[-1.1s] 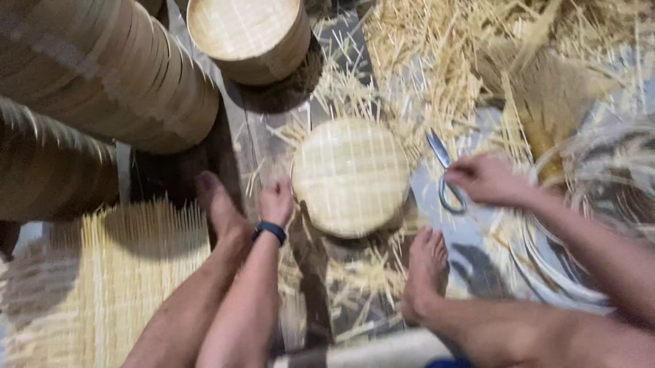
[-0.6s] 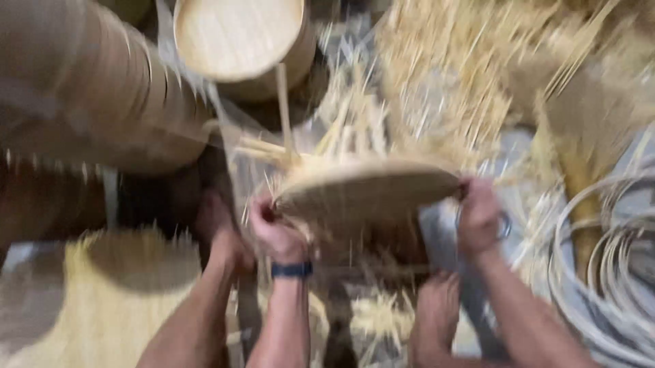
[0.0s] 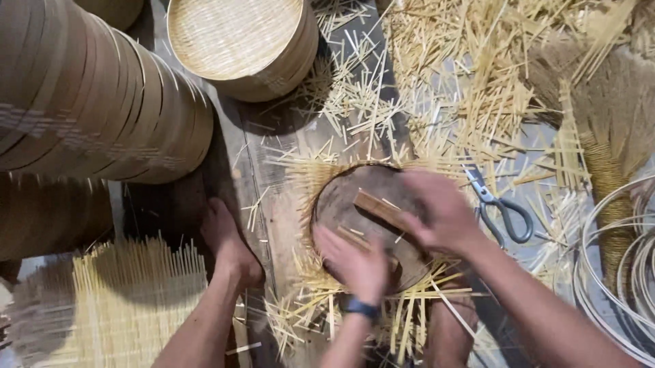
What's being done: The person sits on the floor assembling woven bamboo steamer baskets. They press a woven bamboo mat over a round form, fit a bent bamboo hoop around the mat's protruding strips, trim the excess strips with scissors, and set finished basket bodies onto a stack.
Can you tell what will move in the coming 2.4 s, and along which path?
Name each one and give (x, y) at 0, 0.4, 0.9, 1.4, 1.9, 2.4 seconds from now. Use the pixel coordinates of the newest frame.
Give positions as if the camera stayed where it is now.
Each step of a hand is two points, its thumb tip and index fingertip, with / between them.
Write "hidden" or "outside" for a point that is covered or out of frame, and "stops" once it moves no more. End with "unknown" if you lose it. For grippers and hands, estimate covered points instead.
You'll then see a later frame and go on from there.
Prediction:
metal scissors: (493, 204) (493, 204) (477, 187) (494, 226) (456, 209) (452, 185)
round wooden form with two handles: (372, 227) (366, 213) (370, 223) (365, 228) (367, 221) (370, 218)
woven bamboo mat with protruding strips: (368, 233) (368, 218) (367, 227) (367, 230) (366, 227) (366, 224)
left hand: (216, 201)/(231, 213) (356, 236)/(312, 206) (384, 209)/(419, 182) (400, 235)/(362, 193) (394, 238)/(383, 196) (390, 248)/(390, 201)
right hand: (403, 212)/(406, 175) (375, 218)/(364, 179) (492, 208)/(504, 202) (483, 248)/(499, 239) (469, 224)/(482, 227) (448, 201)/(474, 188)

